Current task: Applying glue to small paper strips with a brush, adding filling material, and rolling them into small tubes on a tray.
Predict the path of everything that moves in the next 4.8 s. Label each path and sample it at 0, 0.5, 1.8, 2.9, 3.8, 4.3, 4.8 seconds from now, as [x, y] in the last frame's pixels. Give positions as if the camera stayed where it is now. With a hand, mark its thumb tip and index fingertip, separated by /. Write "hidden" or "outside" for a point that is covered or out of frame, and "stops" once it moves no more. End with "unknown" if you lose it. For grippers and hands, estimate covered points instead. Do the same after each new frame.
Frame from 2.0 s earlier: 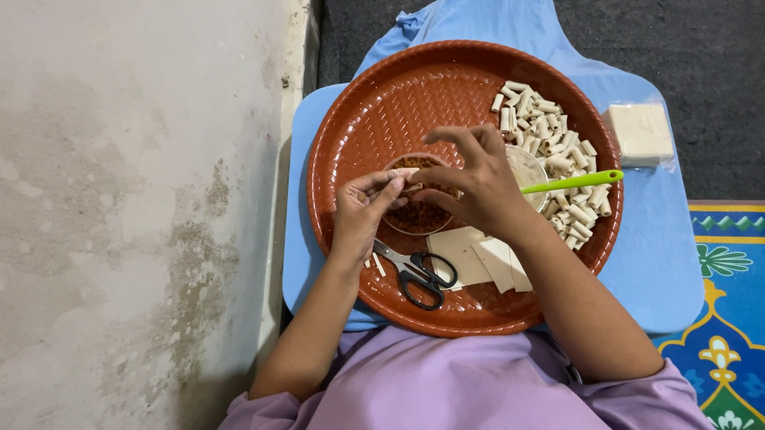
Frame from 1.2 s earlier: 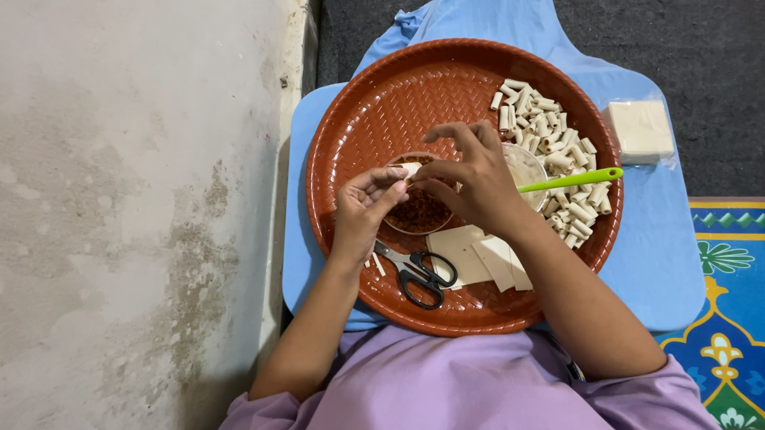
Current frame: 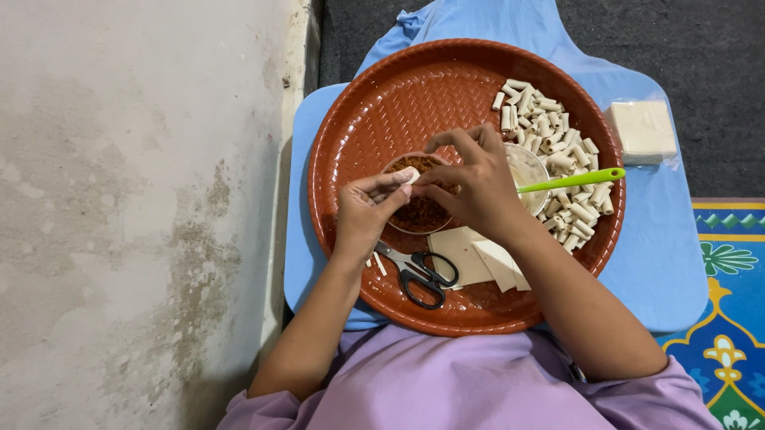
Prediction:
left hand: [411, 188]/[406, 172] [403, 186]/[399, 172] [399, 183]/[396, 175] [413, 189]/[402, 163] [407, 185]/[395, 160] [408, 186]/[397, 160] [398, 180]/[387, 157]
right hand: [419, 187]/[424, 182] [417, 179]/[422, 183] [430, 185]/[438, 178] [421, 192]/[422, 186] [428, 172]/[430, 169] [426, 165]/[434, 166] [419, 178]/[425, 180]

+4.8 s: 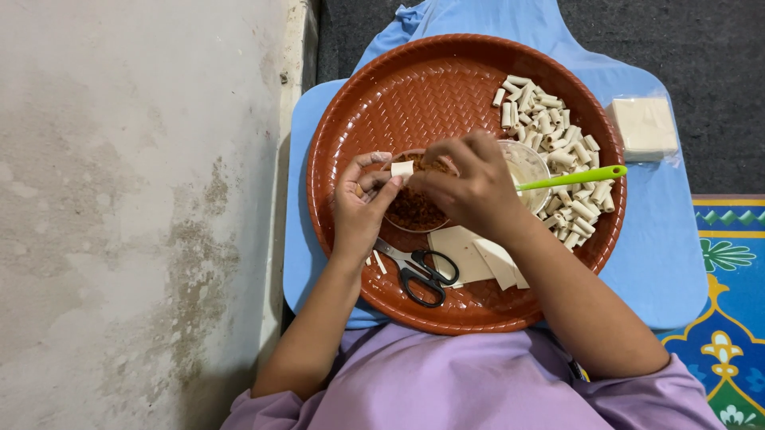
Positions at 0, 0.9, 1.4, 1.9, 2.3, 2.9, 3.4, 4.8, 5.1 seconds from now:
small cream paper strip: [402, 170] [401, 161] [402, 168] [403, 167] [403, 166] [404, 165] [402, 172] [407, 182] [408, 189]
left hand: [398, 179]/[387, 156] [397, 178]/[397, 162] [402, 180]/[399, 166] [403, 181]/[399, 165] [407, 185]/[390, 154] [398, 177]/[384, 155] [393, 174]/[380, 152] [410, 185]/[357, 146] [411, 187]/[360, 146]
right hand: [420, 176]/[425, 178] [416, 175]/[422, 176] [419, 176]/[420, 181] [410, 179]/[419, 180] [414, 176]/[424, 175] [413, 177]/[419, 179] [413, 177]/[420, 180] [415, 191]/[405, 165] [414, 189]/[412, 175]

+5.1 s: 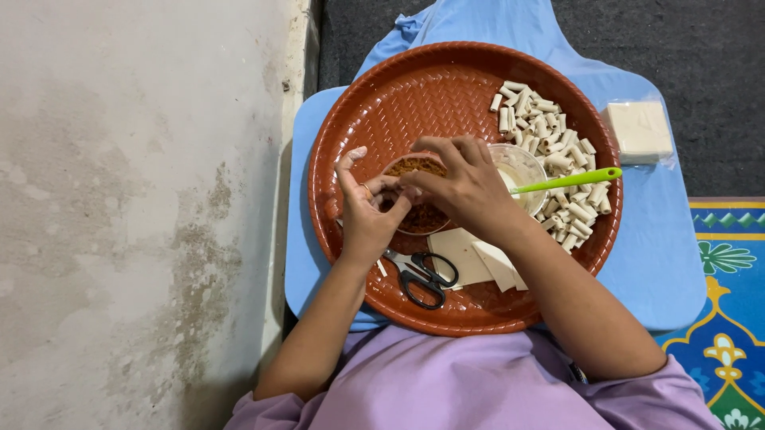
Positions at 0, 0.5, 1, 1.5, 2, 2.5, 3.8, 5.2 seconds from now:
small cream paper strip: [408, 191] [408, 190] [414, 182] [401, 177] [424, 172] [461, 174] [472, 176] [472, 179]
green-handled brush: [553, 183] [553, 183] [553, 183] [553, 183] [540, 185] [535, 196] [547, 219] [558, 220]
left hand: [410, 189]/[360, 149] [408, 191]/[360, 152] [410, 189]/[363, 149] [401, 185]/[359, 154] [422, 186]/[378, 135] [465, 175]/[433, 137] [473, 181]/[451, 137] [470, 181]/[453, 137]
right hand: [413, 191]/[412, 177] [413, 196]/[410, 174] [408, 202]/[401, 165] [415, 183]/[416, 181] [561, 193]/[592, 158] [532, 190]/[525, 191] [560, 234]/[546, 224] [584, 241]/[565, 226]

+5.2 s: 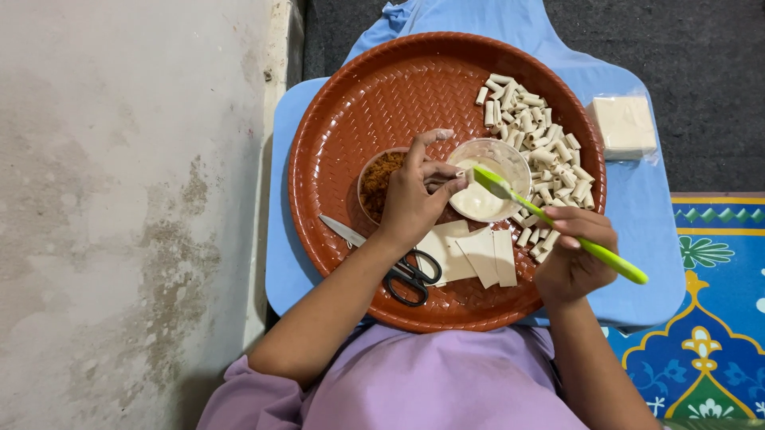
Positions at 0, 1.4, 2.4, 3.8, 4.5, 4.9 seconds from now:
small cream paper strip: [463, 176] [462, 175] [462, 174] hidden [478, 191] [478, 190]
green-handled brush: [547, 217] [550, 218] [549, 207] [533, 182] stops
left hand: [460, 177]/[443, 133] [461, 177]/[442, 135] [461, 180]/[444, 133] [461, 173]/[474, 158] [475, 190]/[451, 145] [472, 188]/[453, 146]
right hand: [574, 239]/[554, 224] [562, 225]/[547, 219] [554, 203]/[555, 203] [525, 177]/[533, 166] [486, 192]/[489, 188] [492, 185]/[493, 191]

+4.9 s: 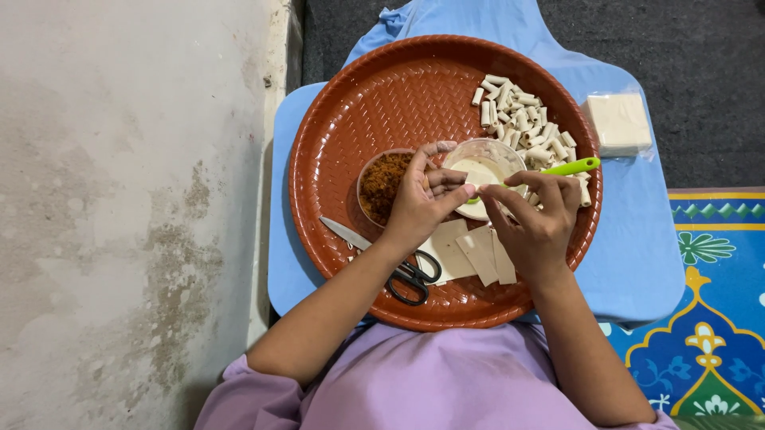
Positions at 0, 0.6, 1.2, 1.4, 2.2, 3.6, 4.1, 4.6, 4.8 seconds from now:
small cream paper strip: [476, 189] [480, 185] [480, 184] [479, 186] [480, 190] [483, 191] [483, 194] [491, 193] hidden
left hand: [470, 187]/[451, 146] [478, 190]/[456, 153] [478, 195]/[452, 147] [478, 194]/[452, 147] [471, 187]/[439, 145] [474, 188]/[448, 152] [472, 193]/[451, 158] [465, 181]/[438, 146] [445, 167]/[425, 138]
right hand: [490, 184]/[491, 190] [500, 184]/[498, 196] [495, 184]/[494, 191] [493, 184]/[491, 189] [489, 188]/[482, 180] [484, 192]/[490, 194] [482, 197]/[490, 195] [493, 193]/[501, 195] [579, 155]/[586, 157]

